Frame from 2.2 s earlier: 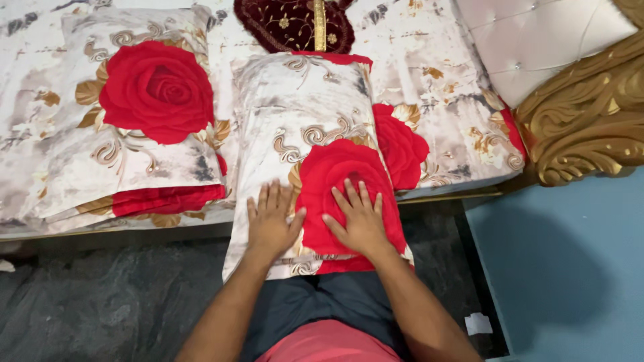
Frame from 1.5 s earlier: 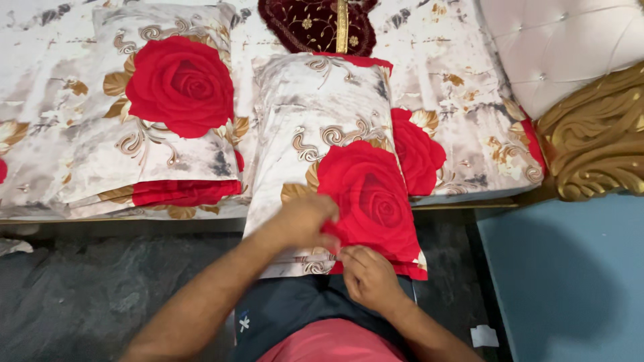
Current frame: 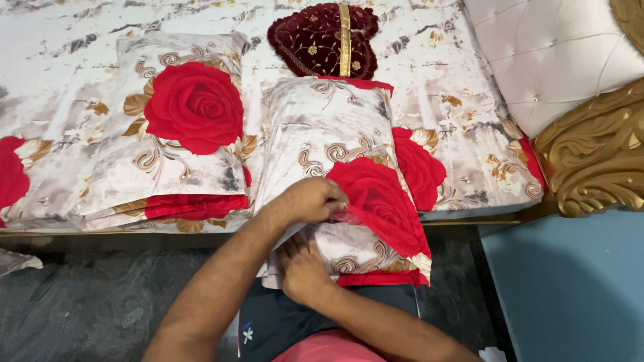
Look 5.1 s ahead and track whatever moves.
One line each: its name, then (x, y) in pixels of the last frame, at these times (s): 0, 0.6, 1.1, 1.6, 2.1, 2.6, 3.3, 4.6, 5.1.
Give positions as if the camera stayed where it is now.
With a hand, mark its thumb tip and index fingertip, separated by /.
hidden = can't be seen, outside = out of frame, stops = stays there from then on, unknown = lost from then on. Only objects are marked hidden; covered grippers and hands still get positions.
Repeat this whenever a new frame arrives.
left hand: (339, 208)/(344, 204) (334, 279)/(337, 263) (313, 217)/(313, 211) (309, 219)/(313, 209) (336, 247)/(336, 235) (312, 216)/(311, 208) (310, 206)/(304, 200) (317, 224)/(309, 203) (347, 211)/(341, 193)
right hand: (284, 268)/(282, 240) (335, 217)/(340, 192) (340, 223)/(338, 214) (340, 214)/(336, 198) (337, 251)/(339, 223) (358, 224)/(364, 202) (361, 208)/(357, 201) (347, 218)/(359, 186) (344, 246)/(344, 235)

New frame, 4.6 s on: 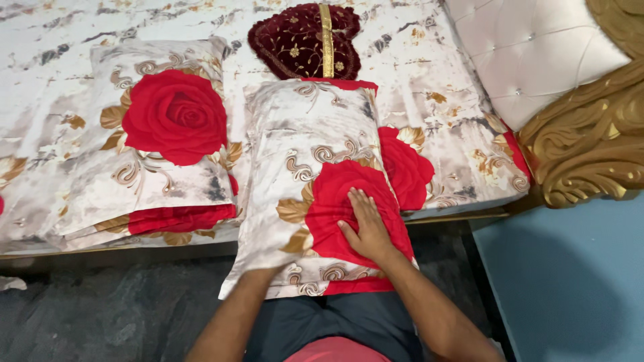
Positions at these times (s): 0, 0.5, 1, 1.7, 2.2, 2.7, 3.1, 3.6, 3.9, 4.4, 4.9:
left hand: (310, 230)/(302, 210) (340, 216)/(333, 198) (296, 237)/(287, 222) (302, 274)/(297, 259) (312, 284)/(293, 266) (325, 248)/(309, 218) (267, 228)/(254, 226) (287, 260)/(276, 238) (294, 245)/(273, 215) (303, 245)/(280, 213) (313, 261)/(297, 223)
right hand: (340, 223)/(350, 191) (338, 251)/(337, 241) (333, 279)/(344, 272) (326, 267)/(334, 224) (329, 279)/(340, 228) (337, 273)/(354, 227) (359, 227)/(386, 205) (387, 249)/(390, 239) (383, 237)/(390, 210) (373, 234)/(379, 207) (360, 245)/(377, 211)

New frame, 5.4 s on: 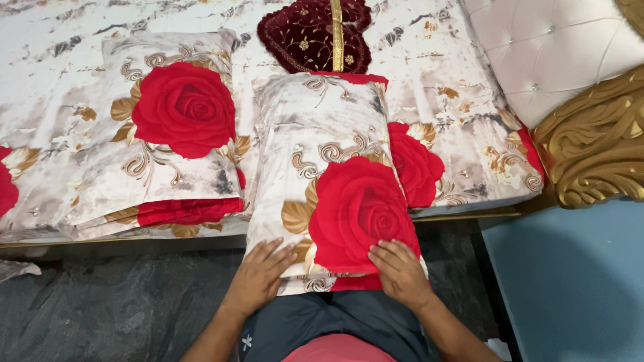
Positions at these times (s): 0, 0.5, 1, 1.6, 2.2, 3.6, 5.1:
white pillow with red rose print: (329, 178) (327, 178) (327, 178) (327, 178) (327, 178) (327, 178) (351, 133)
left hand: (281, 280)/(294, 254) (327, 242)/(320, 214) (309, 209)/(284, 189) (310, 206)/(296, 182) (306, 195)/(294, 175) (324, 174)/(321, 154) (299, 189)/(295, 172)
right hand: (380, 270)/(370, 254) (347, 236)/(350, 217) (358, 213)/(375, 188) (361, 210)/(375, 184) (352, 192)/(364, 170) (327, 181)/(331, 159) (420, 212)/(421, 196)

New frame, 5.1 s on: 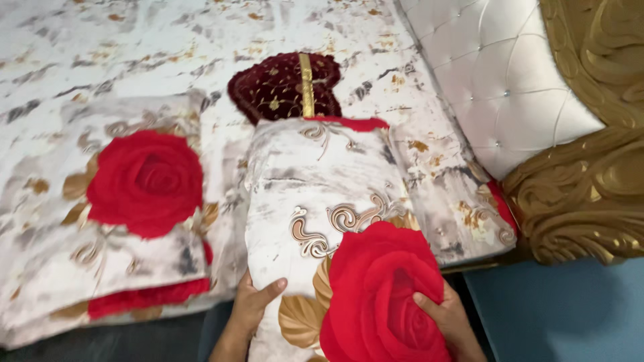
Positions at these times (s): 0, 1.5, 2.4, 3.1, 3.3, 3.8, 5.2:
white pillow with red rose print: (337, 251) (490, 30) (428, 109) (410, 106) stops
white pillow with red rose print: (121, 206) (121, 206) (121, 206) (121, 206) (121, 206) (171, 181) (331, 48)
left hand: (283, 280)/(279, 255) (517, 122)/(481, 82) (396, 112)/(378, 115) (297, 130)/(266, 125) (244, 136)/(210, 131) (112, 177)/(70, 185) (298, 18)/(290, 15)
right hand: (416, 294)/(415, 272) (484, 84)/(474, 83) (481, 121)/(479, 108) (339, 126)/(339, 114) (287, 135)/(286, 123) (197, 163)/(208, 164) (405, 46)/(402, 58)

